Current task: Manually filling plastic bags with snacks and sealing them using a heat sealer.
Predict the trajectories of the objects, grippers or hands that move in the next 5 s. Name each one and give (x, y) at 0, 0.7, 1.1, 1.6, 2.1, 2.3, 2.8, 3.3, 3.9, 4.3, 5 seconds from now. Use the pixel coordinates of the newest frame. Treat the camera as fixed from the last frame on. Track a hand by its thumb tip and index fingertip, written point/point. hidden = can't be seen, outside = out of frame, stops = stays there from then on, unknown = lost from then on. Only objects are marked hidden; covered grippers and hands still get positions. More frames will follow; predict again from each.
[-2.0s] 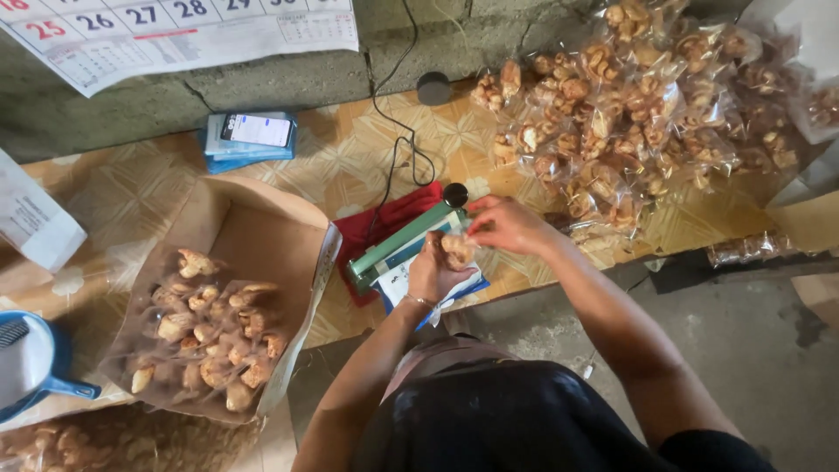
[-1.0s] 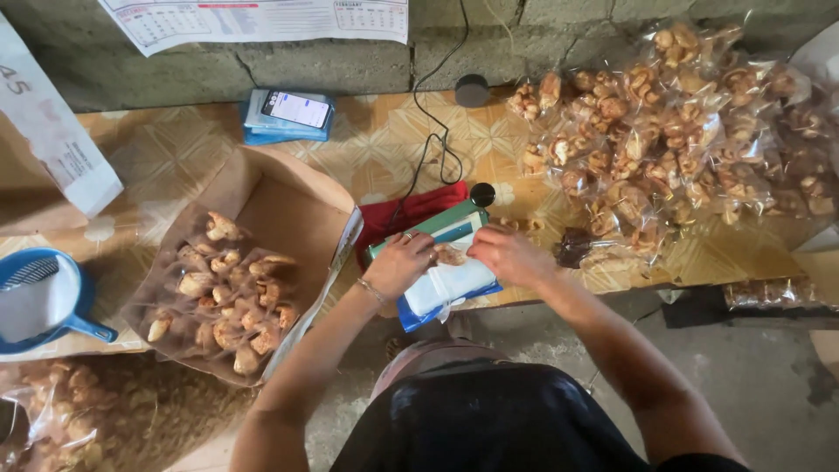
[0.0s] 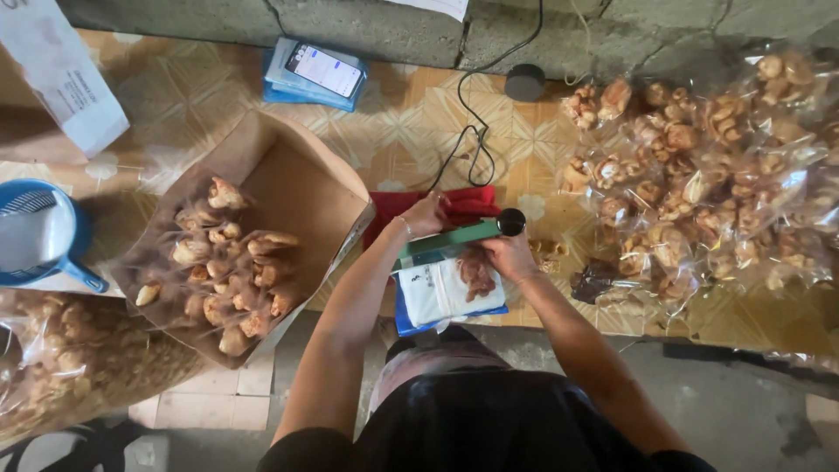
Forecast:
small clear snack bag: (475, 271) (477, 270) (474, 270) (474, 270) (611, 267) hidden hidden hidden hidden hidden hidden
small clear snack bag: hidden hidden hidden (285, 161) (397, 191) (439, 238) (482, 286) (487, 315) (487, 329) (480, 314) (470, 278)
left hand: (447, 229)/(450, 205) (476, 228)/(460, 198) (238, 190)/(203, 183) (267, 151)/(256, 142) (387, 196)/(383, 187) (442, 221)/(436, 215) (468, 290)/(456, 287) (473, 320)/(461, 322) (466, 338)/(451, 343) (451, 286)/(453, 270) (444, 199)/(459, 207)
right hand: (481, 242)/(476, 248) (497, 211)/(491, 202) (495, 206)/(490, 205) (531, 215)/(532, 202) (572, 271)/(592, 260) (576, 256)/(595, 211) (497, 297)/(505, 297) (513, 332)/(512, 332) (514, 351)/(513, 354) (489, 276)/(485, 276) (480, 224)/(487, 218)

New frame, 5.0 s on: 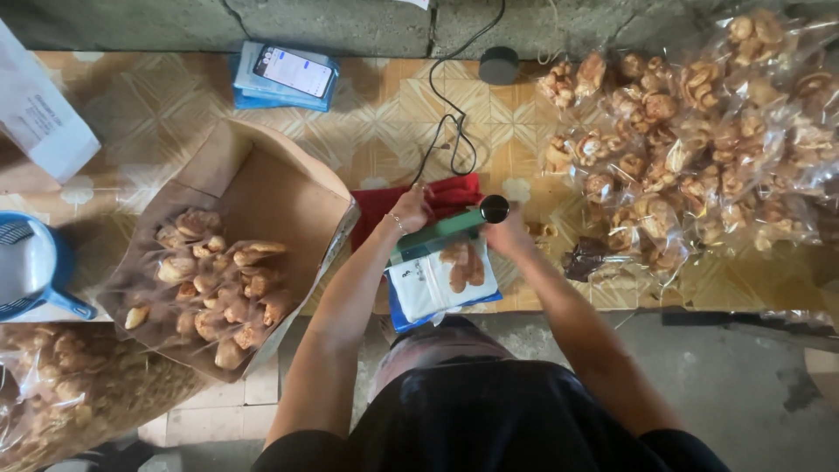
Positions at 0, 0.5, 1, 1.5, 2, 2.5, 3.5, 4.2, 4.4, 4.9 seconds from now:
small clear snack bag: (463, 265) (466, 262) (474, 256) (474, 256) (683, 182) hidden hidden hidden hidden hidden
small clear snack bag: hidden hidden hidden (268, 217) (424, 229) (479, 249) (464, 274) (471, 278) (472, 272) (466, 263)
left hand: (430, 188)/(445, 195) (448, 229)/(432, 196) (264, 221)/(269, 212) (254, 213)/(259, 199) (424, 182)/(424, 205) (482, 309)/(496, 260) (451, 292)/(446, 285) (447, 264)/(445, 259) (439, 228)/(437, 209) (444, 202)/(446, 196)
right hand: (468, 210)/(474, 203) (473, 194)/(462, 190) (483, 189)/(477, 182) (524, 183)/(523, 171) (602, 228)/(641, 185) (498, 250)/(504, 234) (492, 276)/(499, 280) (474, 252)/(474, 251) (472, 241)/(463, 245) (502, 197)/(501, 187)

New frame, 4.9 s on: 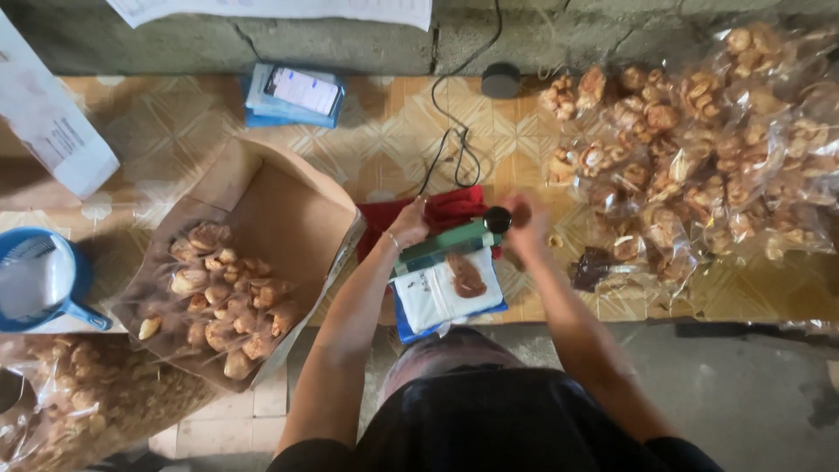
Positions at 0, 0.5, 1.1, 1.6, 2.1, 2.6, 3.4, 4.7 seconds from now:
green heat sealer: (446, 243) (444, 252) (428, 244) (432, 252) stops
small clear snack bag: (465, 274) (470, 275) (473, 256) (478, 273) (768, 118) hidden hidden hidden
small clear snack bag: hidden hidden hidden (205, 226) (347, 207) (509, 275) (490, 292) (455, 275)
left hand: (441, 215)/(443, 209) (451, 231)/(445, 206) (193, 216)/(201, 215) (202, 198)/(197, 194) (352, 173)/(346, 177) (478, 308)/(477, 252) (479, 330)/(492, 261) (442, 287)/(434, 283)
right hand: (500, 209)/(498, 199) (475, 199)/(466, 190) (476, 183)/(473, 178) (482, 262)/(500, 246) (625, 202)/(715, 174) (476, 290)/(523, 242) (508, 297)/(501, 286) (480, 275)/(488, 277)

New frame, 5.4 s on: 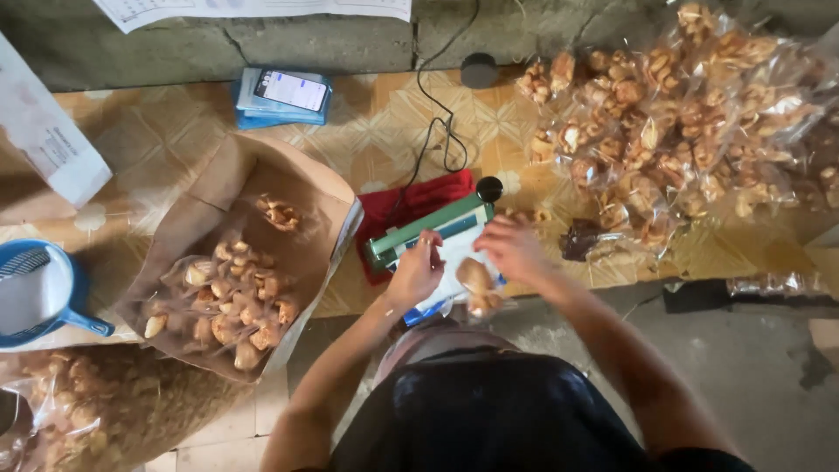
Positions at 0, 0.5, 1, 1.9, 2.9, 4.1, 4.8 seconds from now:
green heat sealer: (427, 231) (427, 231) (445, 225) (435, 241) (430, 231) stops
small clear snack bag: (476, 282) (459, 253) (465, 261) (469, 256) (653, 116) hidden hidden
small clear snack bag: (278, 212) (278, 212) (278, 212) (286, 232) (273, 185) (483, 265) (475, 266)
left hand: (440, 267)/(440, 246) (427, 217)/(425, 192) (445, 227)/(443, 205) (298, 229)/(296, 215) (272, 183)/(283, 168) (463, 271)/(453, 271) (468, 276)/(456, 280)
right hand: (482, 249)/(477, 250) (466, 234)/(468, 236) (489, 171)/(481, 159) (477, 190)/(476, 193) (597, 155)/(657, 118) (494, 272)/(505, 275) (490, 265)/(501, 269)

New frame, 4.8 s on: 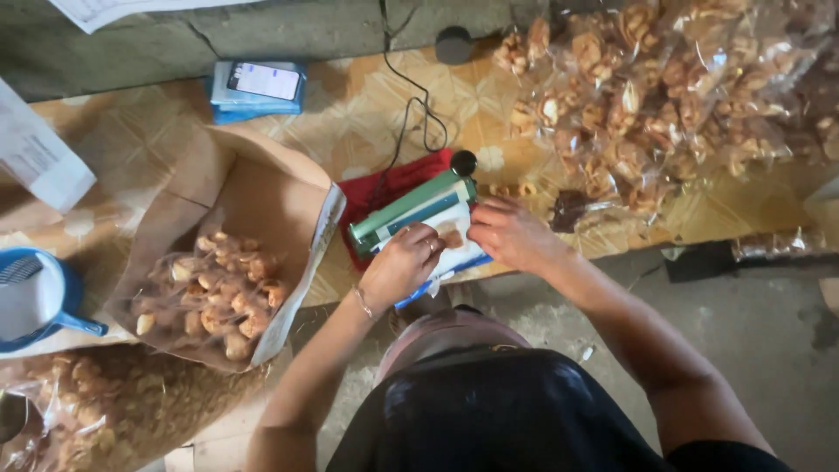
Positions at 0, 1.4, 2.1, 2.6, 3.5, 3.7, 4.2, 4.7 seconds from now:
green heat sealer: (409, 212) (409, 212) (420, 201) (394, 199) (364, 218) stops
small clear snack bag: (451, 239) (446, 231) (452, 228) (455, 214) hidden hidden hidden hidden
small clear snack bag: hidden hidden hidden hidden (406, 221) (431, 227) (450, 217) (443, 226)
left hand: (445, 249)/(433, 254) (427, 191)/(427, 172) (437, 184)/(419, 164) (222, 214)/(215, 219) (399, 184)/(398, 195) (428, 177)/(439, 191) (461, 260)/(462, 217) (453, 263)/(454, 178)
right hand: (466, 236)/(477, 239) (444, 200)/(442, 198) (451, 165)/(443, 155) (457, 143)/(453, 141) (530, 161)/(554, 123) (436, 213)/(440, 191) (457, 212)/(467, 200) (457, 230)/(458, 223)

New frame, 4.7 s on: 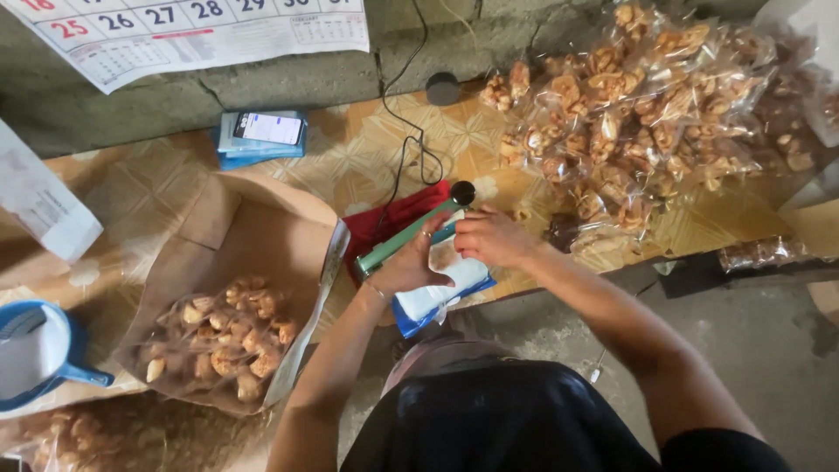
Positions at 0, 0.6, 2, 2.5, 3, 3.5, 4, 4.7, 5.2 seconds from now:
small clear snack bag: (444, 254) (434, 250) (448, 272) (439, 261) (457, 232) (471, 247) (458, 266) (442, 268) (449, 266)
left hand: (457, 289)/(453, 208) (426, 258)/(414, 262) (422, 259)/(426, 248) (413, 208)/(389, 190) (479, 261)/(455, 220) (482, 290)/(481, 249) (456, 306)/(470, 251) (449, 304)/(453, 229) (438, 289)/(456, 254)
right hand: (458, 257)/(459, 250) (458, 246)/(465, 248) (450, 248)/(452, 246) (460, 235)/(451, 231) (465, 237)/(460, 210) (494, 212)/(487, 214) (487, 229)/(475, 234) (463, 254)/(460, 254) (465, 266)/(471, 254)

